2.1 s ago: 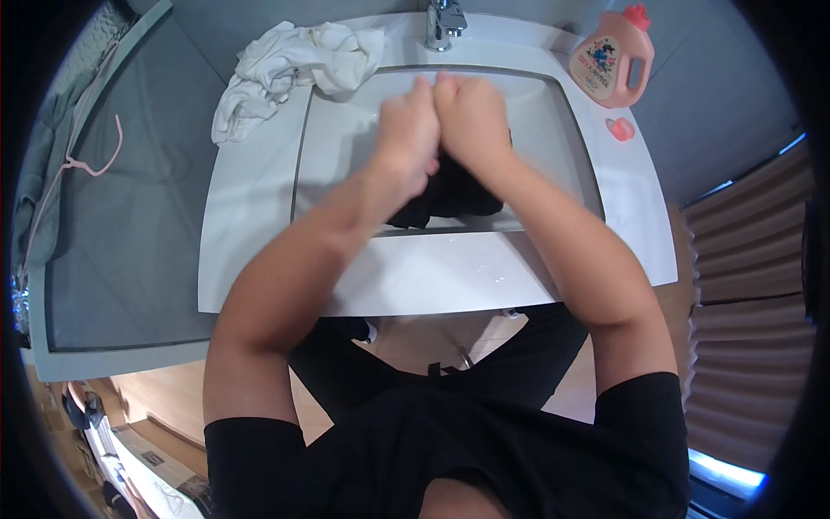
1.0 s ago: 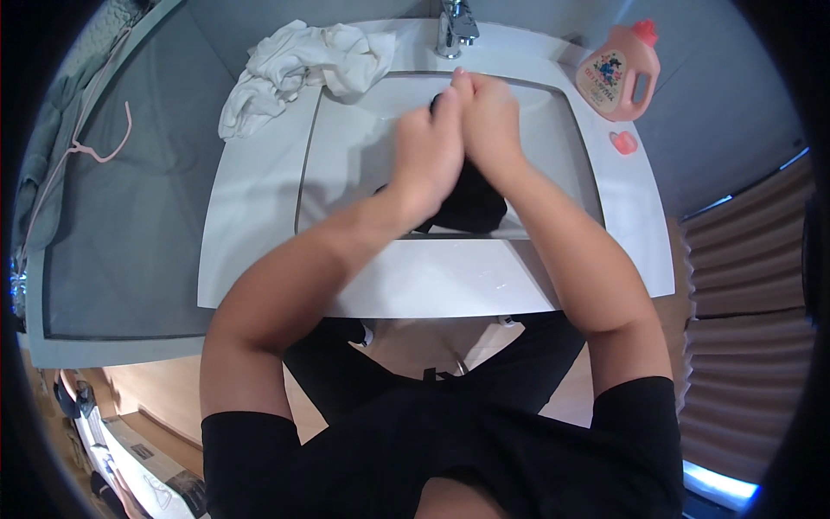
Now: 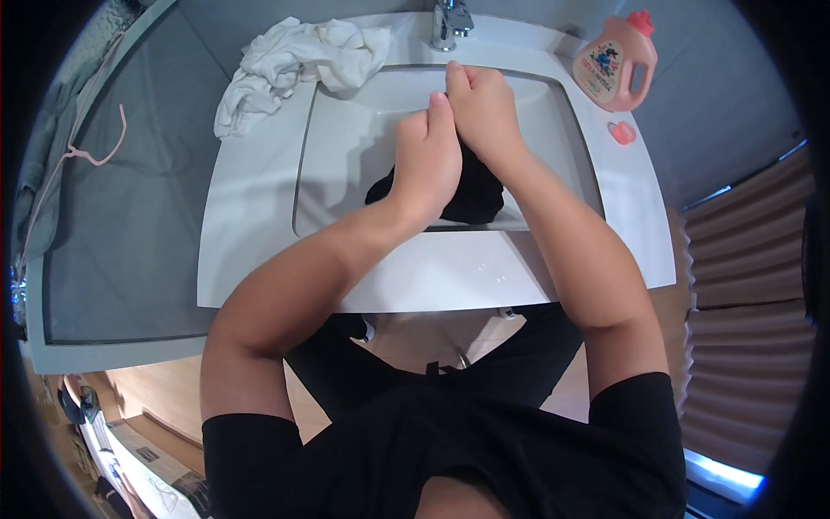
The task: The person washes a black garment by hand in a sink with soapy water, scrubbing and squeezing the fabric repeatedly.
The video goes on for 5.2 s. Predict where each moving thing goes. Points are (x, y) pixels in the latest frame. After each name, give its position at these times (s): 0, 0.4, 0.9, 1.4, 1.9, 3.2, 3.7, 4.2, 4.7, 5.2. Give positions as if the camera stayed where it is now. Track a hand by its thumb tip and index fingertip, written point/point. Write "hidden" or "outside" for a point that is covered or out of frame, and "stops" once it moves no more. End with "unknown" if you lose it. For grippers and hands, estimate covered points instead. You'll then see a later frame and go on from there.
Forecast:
black garment: (469, 189) (455, 194) (451, 163) (421, 154) (472, 149) (413, 185) (415, 187) (461, 175) (427, 193) (410, 193)
left hand: (429, 90)/(450, 126) (418, 85)/(441, 117) (438, 86)/(441, 110) (344, 35)/(356, 62) (417, 90)/(420, 95) (414, 70)/(416, 111) (404, 73)/(422, 101) (428, 86)/(441, 120) (409, 76)/(429, 115) (422, 70)/(430, 102)
right hand: (446, 75)/(446, 106) (441, 82)/(442, 112) (474, 56)/(477, 101) (432, 204)/(419, 195) (526, 97)/(510, 96) (414, 105)/(433, 128) (425, 97)/(426, 124) (447, 78)/(442, 107) (436, 97)/(432, 120) (428, 111)/(426, 130)

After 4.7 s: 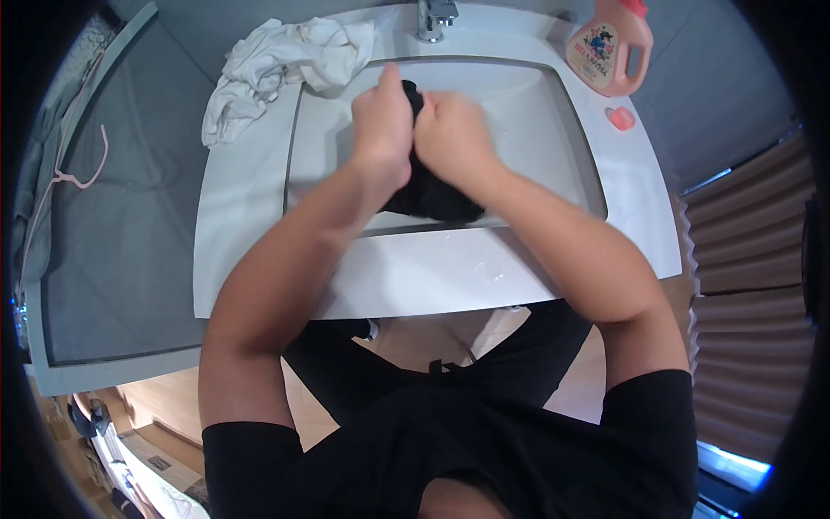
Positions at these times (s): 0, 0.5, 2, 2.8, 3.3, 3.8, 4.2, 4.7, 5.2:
black garment: (423, 189) (404, 191) (405, 185) (455, 176) (436, 184) (435, 157) (415, 124) (452, 145) (411, 141)
left hand: (398, 69)/(422, 108) (411, 62)/(422, 95) (405, 62)/(421, 92) (425, 69)/(430, 114) (428, 73)/(434, 112) (391, 53)/(421, 86) (326, 41)/(365, 56) (431, 136)/(440, 109) (385, 84)/(398, 104)
right hand: (427, 89)/(425, 113) (420, 104)/(420, 124) (412, 101)/(420, 127) (436, 78)/(434, 105) (430, 83)/(434, 109) (432, 135)/(414, 128) (459, 119)/(437, 98) (489, 97)/(453, 102) (435, 138)/(432, 97)

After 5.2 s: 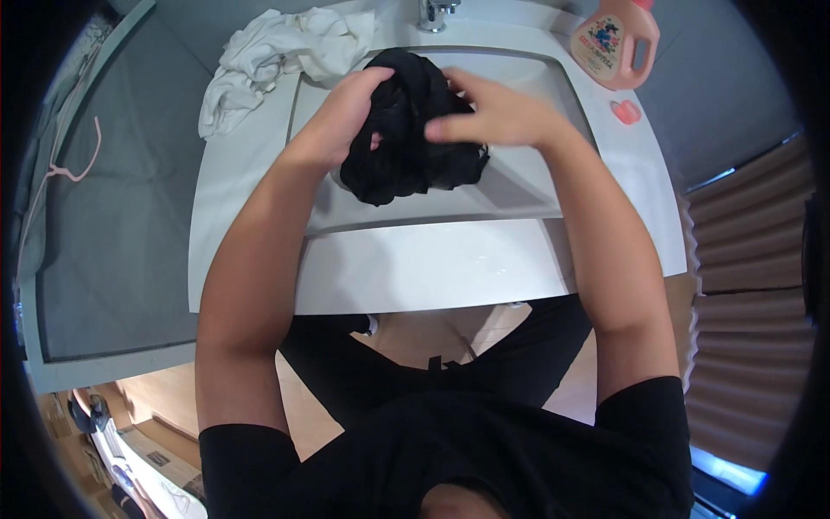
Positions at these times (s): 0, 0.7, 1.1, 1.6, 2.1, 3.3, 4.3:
black garment: (412, 130) (446, 127) (417, 156) (428, 137) (391, 175) (410, 178) (456, 171)
left hand: (386, 72)/(399, 92) (424, 174)/(454, 152) (422, 135)/(406, 137) (395, 78)/(404, 73) (371, 38)/(394, 72) (382, 49)/(420, 73) (424, 63)/(449, 108)
right hand: (437, 127)/(434, 87) (490, 43)/(495, 32) (443, 154)/(407, 80) (450, 98)/(428, 88) (387, 81)/(408, 108) (410, 68)/(423, 86) (435, 60)/(439, 82)

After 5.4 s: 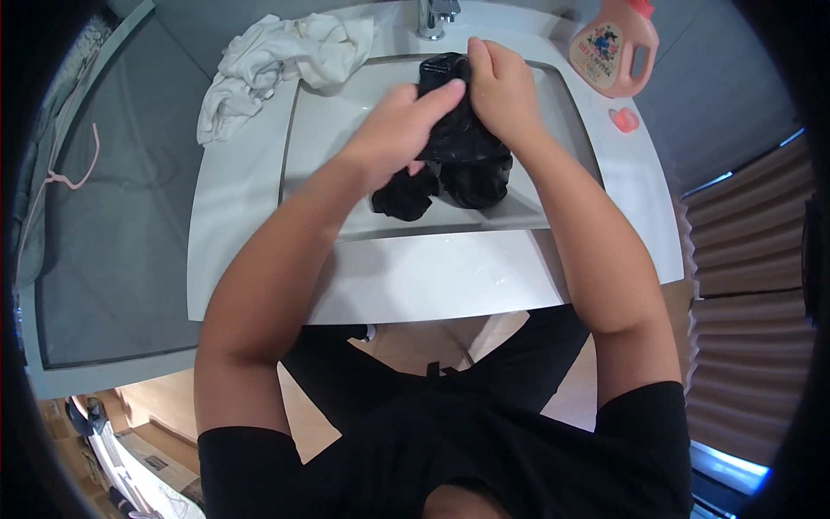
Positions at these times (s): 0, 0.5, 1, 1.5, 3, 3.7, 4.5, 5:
black garment: (455, 145) (414, 139) (425, 141) (409, 137) (424, 130) (428, 147) (424, 141) (434, 145)
left hand: (454, 84)/(445, 124) (381, 80)/(380, 72) (372, 75)/(390, 78) (341, 62)/(378, 61) (305, 59)/(327, 90) (373, 108)/(392, 50) (354, 86)/(357, 76) (348, 83)/(357, 72)
right hand: (474, 43)/(473, 66) (450, 141)/(434, 121) (497, 63)/(502, 61) (474, 156)/(461, 127) (583, 21)/(568, 18) (514, 48)/(509, 49) (659, 31)/(641, 51) (487, 112)/(501, 89)

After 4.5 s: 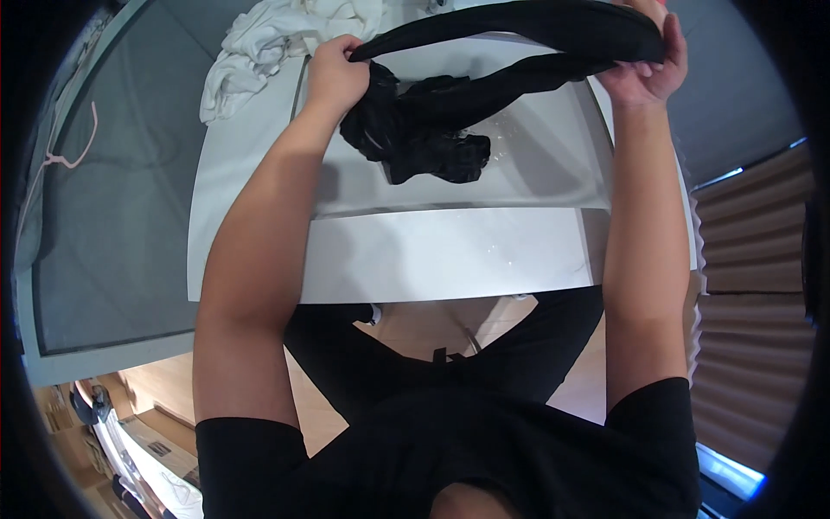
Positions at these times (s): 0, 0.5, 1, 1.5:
black garment: (434, 114) (444, 122) (445, 124) (434, 132)
left hand: (362, 62)/(365, 52) (356, 57)/(366, 47) (418, 83)/(426, 63) (399, 42)/(406, 82)
right hand: (675, 12)/(658, 30) (500, 90)/(514, 68) (461, 90)/(449, 81) (416, 96)/(432, 115)

